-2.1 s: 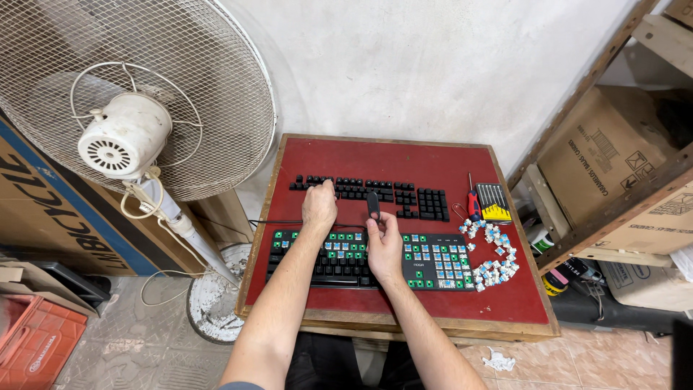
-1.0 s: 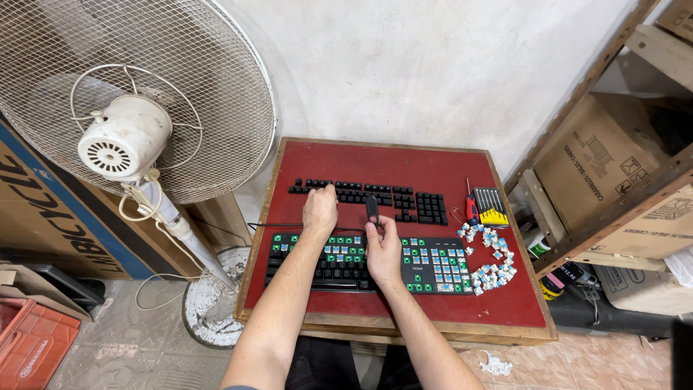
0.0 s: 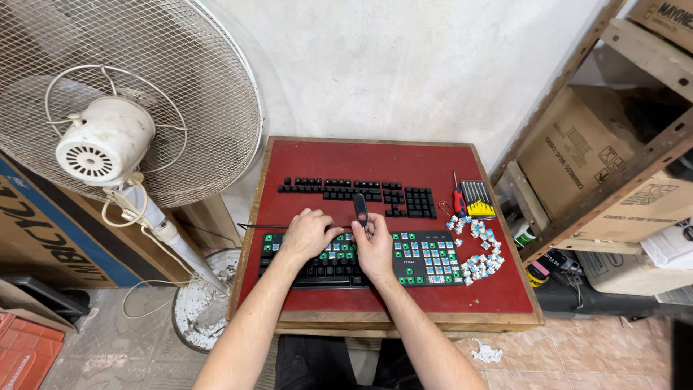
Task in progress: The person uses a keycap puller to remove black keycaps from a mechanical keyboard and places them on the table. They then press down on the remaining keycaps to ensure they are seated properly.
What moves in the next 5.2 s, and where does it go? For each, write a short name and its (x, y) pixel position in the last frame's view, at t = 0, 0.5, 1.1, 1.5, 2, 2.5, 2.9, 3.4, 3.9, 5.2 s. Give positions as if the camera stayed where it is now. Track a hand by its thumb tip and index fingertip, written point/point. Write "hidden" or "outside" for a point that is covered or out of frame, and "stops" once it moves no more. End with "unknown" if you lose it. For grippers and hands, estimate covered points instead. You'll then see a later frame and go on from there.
black wire keycap puller: (361, 209) (396, 214) (456, 215) (377, 209) (325, 234) (324, 238) (369, 210) (371, 213) (376, 214) (356, 209)
left hand: (340, 230)/(332, 228) (339, 228)/(331, 231) (339, 225)/(330, 231) (328, 213)/(324, 228) (318, 209)/(317, 227) (319, 207)/(320, 226) (320, 216)/(322, 212) (335, 230)/(338, 216) (335, 225)/(334, 217) (332, 227)/(332, 220)
right hand: (356, 222)/(360, 218) (397, 230)/(398, 227) (456, 226)/(455, 233) (368, 226)/(366, 219) (310, 245)/(313, 238) (312, 247)/(313, 246) (351, 214)/(347, 214) (352, 214)/(349, 213) (359, 212)/(356, 215) (342, 220)/(345, 215)

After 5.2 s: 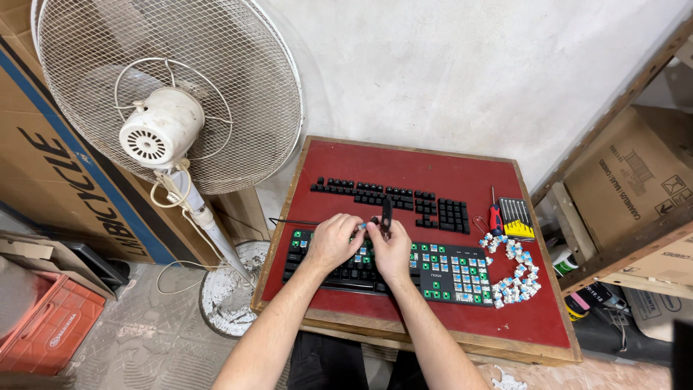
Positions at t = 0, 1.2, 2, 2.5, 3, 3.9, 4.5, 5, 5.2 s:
black wire keycap puller: (387, 214) (386, 213) (386, 216) (387, 216) (387, 216) (385, 216) (425, 234) (518, 240) (501, 233)
black keycap: (356, 229) (347, 205) hidden hidden hidden hidden hidden hidden hidden
blue and white key switch: (364, 226) (378, 223) (378, 225) (377, 225) (377, 225) (373, 224) (415, 241) hidden hidden
left hand: (360, 230)/(361, 222) (350, 211)/(348, 204) (348, 203)/(345, 199) (348, 200)/(345, 198) (348, 200)/(344, 197) (343, 211)/(341, 209) (350, 227)/(348, 229) stops
right hand: (371, 224)/(375, 219) (374, 226)/(377, 222) (375, 227)/(377, 223) (375, 226)/(378, 222) (376, 226)/(379, 222) (370, 228)/(376, 222) (411, 247)/(414, 241) (507, 248)/(504, 250) (495, 240)/(482, 242)

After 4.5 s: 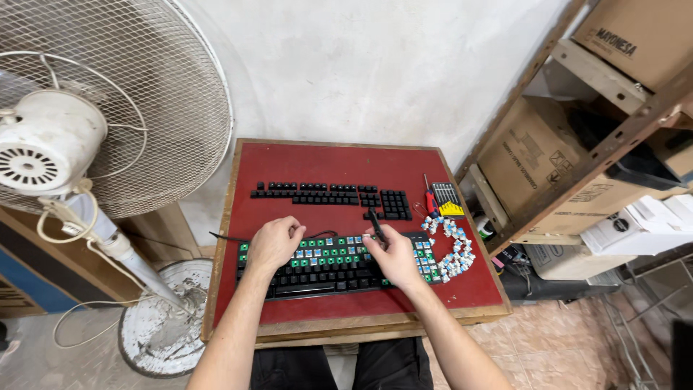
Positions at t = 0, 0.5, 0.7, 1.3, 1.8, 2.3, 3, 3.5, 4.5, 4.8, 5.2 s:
black wire keycap puller: (377, 226) (455, 220) (442, 216) (314, 231) (297, 247) (302, 251) (341, 213) (340, 213) (348, 212) stops
black keycap: hidden hidden hidden hidden hidden hidden (299, 230) (301, 231) (288, 219) (288, 212) (286, 202)
left hand: (302, 231)/(299, 233) (302, 231)/(300, 233) (302, 230)/(300, 231) (292, 219)/(290, 223) (291, 220)/(290, 223) (290, 220)/(289, 225) (305, 240)/(305, 218) (306, 240)/(303, 225) (292, 226)/(293, 214) (289, 219)/(290, 210) (285, 206)/(283, 202)
right hand: (365, 241)/(367, 235) (447, 229)/(445, 231) (437, 223)/(426, 226) (296, 245)/(295, 238) (281, 260)/(284, 256) (285, 260)/(285, 257) (318, 216)/(318, 217) (314, 217)/(315, 219) (327, 215)/(323, 220) stops

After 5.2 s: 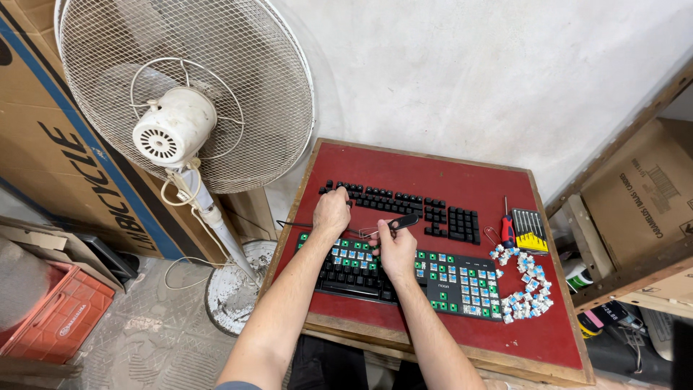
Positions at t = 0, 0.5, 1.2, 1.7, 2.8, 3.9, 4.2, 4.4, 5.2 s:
black wire keycap puller: (403, 222) (401, 223) (401, 222) (402, 223) (373, 233) (345, 249) (368, 234) (393, 221) (397, 216)
black keycap: hidden hidden hidden hidden hidden hidden (334, 245) (354, 229) (345, 228)
left hand: (347, 206)/(346, 202) (348, 204)/(346, 202) (349, 205)/(346, 204) (349, 205)/(347, 204) (338, 224)/(330, 231) (334, 222)/(325, 232) (335, 221)/(326, 230) (336, 217)/(334, 218) (346, 235)/(344, 229)
right hand: (381, 223)/(377, 226) (380, 224)/(376, 227) (379, 224)/(376, 227) (379, 224)/(376, 228) (355, 235)/(354, 235) (330, 256)/(329, 253) (344, 240)/(341, 239) (369, 222)/(364, 220) (379, 220)/(371, 226)

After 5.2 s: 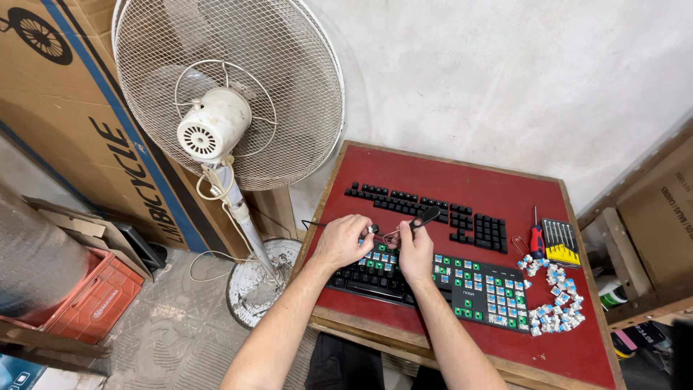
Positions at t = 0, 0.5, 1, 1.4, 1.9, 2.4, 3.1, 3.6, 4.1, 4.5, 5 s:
black wire keycap puller: (423, 219) (383, 219) (380, 224) (382, 220) (380, 224) (393, 215) (395, 214) (396, 213) (397, 213) (399, 216) (389, 217)
black keycap: (371, 229) (370, 229) (369, 230) (370, 228) (371, 226) (372, 224) (363, 206) hidden hidden hidden hidden
left hand: (372, 235)/(370, 229) (374, 235)/(373, 228) (373, 236)/(370, 226) (375, 235)/(377, 228) (374, 236)/(378, 230) (373, 227)/(378, 220) (362, 211)/(362, 205) (362, 204)/(363, 202) (364, 202)/(367, 200) (371, 212)/(367, 208) (369, 235)/(360, 238)
right hand: (405, 222)/(397, 228) (375, 234)/(379, 238) (370, 234)/(371, 229) (374, 235)/(377, 231) (375, 234)/(377, 233) (389, 224)/(388, 229) (392, 226)/(390, 229) (393, 224)/(391, 230) (394, 225)/(391, 231) (393, 226)/(393, 226) (388, 233)/(398, 232)

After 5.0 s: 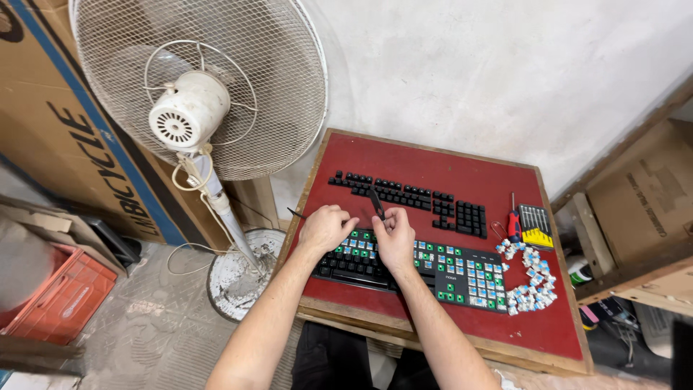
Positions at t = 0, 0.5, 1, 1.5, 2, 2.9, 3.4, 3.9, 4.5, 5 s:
black wire keycap puller: (377, 204) (484, 249) (498, 234) (378, 219) (337, 232) (384, 211) (398, 209) (360, 214) (370, 210) (358, 213)
left hand: (357, 222)/(349, 226) (354, 221)/(347, 223) (353, 215)/(343, 225) (342, 200)/(344, 220) (336, 199)/(341, 219) (350, 225)/(352, 212) (352, 224)/(347, 215) (351, 222)/(347, 219) (349, 219)/(346, 212) (351, 224)/(353, 216)
right hand: (376, 220)/(386, 218) (480, 258)/(485, 254) (502, 247)/(500, 243) (363, 231)/(369, 226) (324, 241)/(325, 230) (365, 212)/(363, 209) (381, 208)/(377, 213) (349, 221)/(355, 217) (353, 219)/(360, 216) (349, 223)/(354, 216)

